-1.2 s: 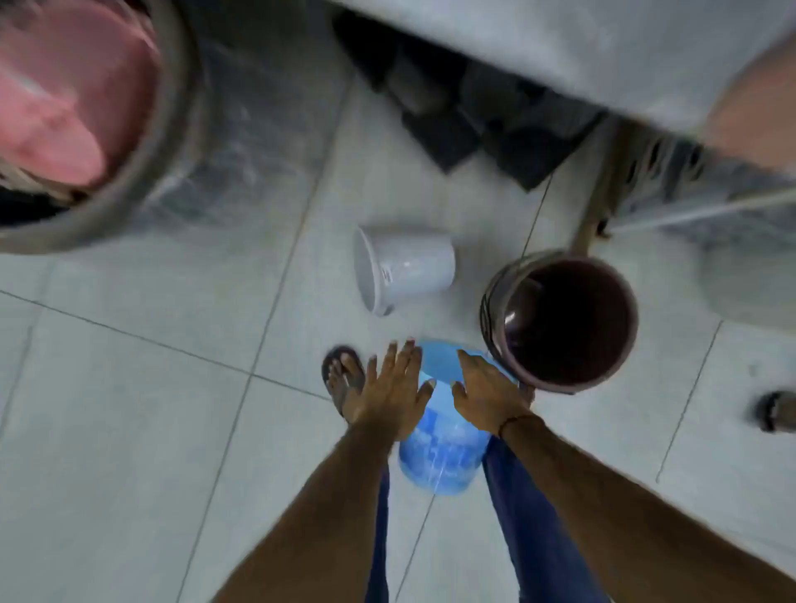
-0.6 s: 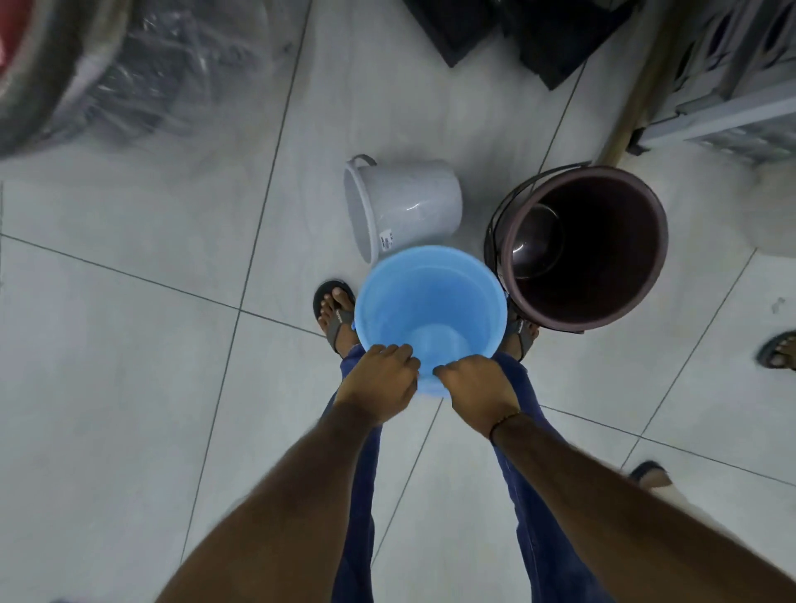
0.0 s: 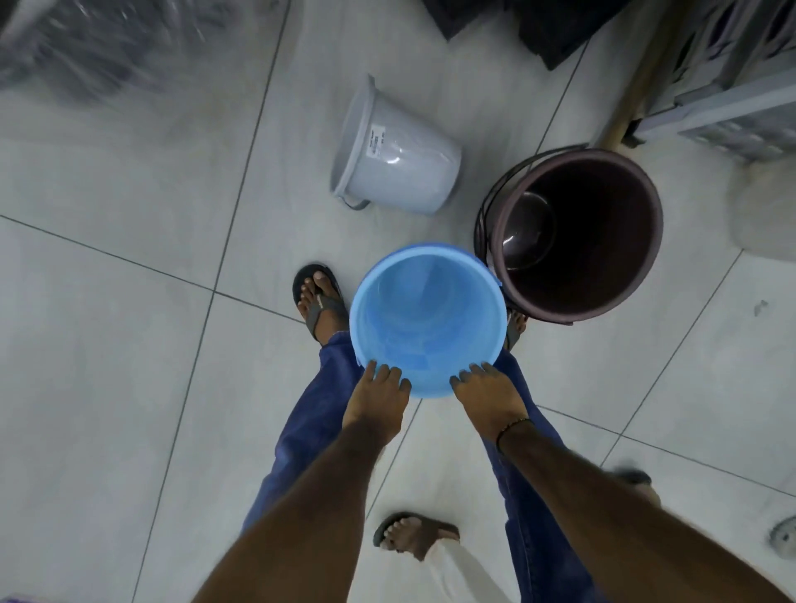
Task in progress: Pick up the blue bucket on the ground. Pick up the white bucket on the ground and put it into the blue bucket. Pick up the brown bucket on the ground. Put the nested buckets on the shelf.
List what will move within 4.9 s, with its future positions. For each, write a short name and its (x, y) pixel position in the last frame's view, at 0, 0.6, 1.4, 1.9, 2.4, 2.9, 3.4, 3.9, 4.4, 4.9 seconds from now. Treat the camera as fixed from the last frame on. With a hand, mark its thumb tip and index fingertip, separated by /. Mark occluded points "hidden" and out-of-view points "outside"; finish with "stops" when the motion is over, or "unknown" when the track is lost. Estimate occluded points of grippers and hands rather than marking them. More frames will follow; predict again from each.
blue bucket: (428, 321) (432, 337) (432, 337) (432, 337) (432, 337) (432, 337) (432, 337) (417, 314) (449, 285) (615, 260)
small white bucket: (396, 152) (344, 144) (341, 108) (372, 167) (387, 109) (546, 393) (427, 355) (419, 349) (593, 511) outside
left hand: (394, 400)/(398, 378) (343, 185)/(328, 164) (343, 201)/(358, 199) (334, 204)/(311, 207) (324, 169)/(296, 153) (388, 400)/(342, 375) (386, 371)/(352, 361) (366, 368)/(348, 355) (369, 439)/(315, 410) (619, 341)/(571, 308)
right hand: (473, 392)/(460, 379) (379, 165)/(360, 127) (411, 168)/(400, 171) (429, 192)/(440, 170) (458, 164)/(465, 144) (579, 362)/(569, 316) (479, 357)/(485, 329) (482, 354)/(489, 333) (662, 388)/(635, 331) outside

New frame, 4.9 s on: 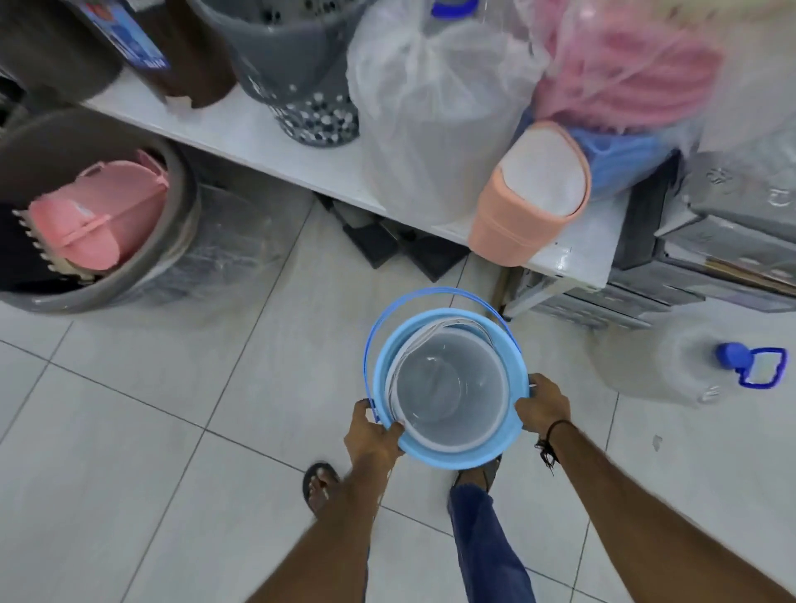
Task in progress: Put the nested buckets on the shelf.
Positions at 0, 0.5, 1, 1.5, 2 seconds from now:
blue bucket: (450, 388) (441, 389) (426, 388) (267, 283) outside
small white bucket: (449, 387) (441, 382) (425, 387) (210, 302) hidden
brown bucket: (451, 375) (451, 375) (427, 394) (254, 400) outside
left hand: (406, 426)/(383, 408) (410, 413)/(389, 409) (394, 424)/(374, 414) (71, 332)/(104, 351) unknown
right hand: (517, 405)/(514, 387) (490, 392)/(498, 373) (475, 383)/(479, 370) (329, 305)/(347, 297) unknown

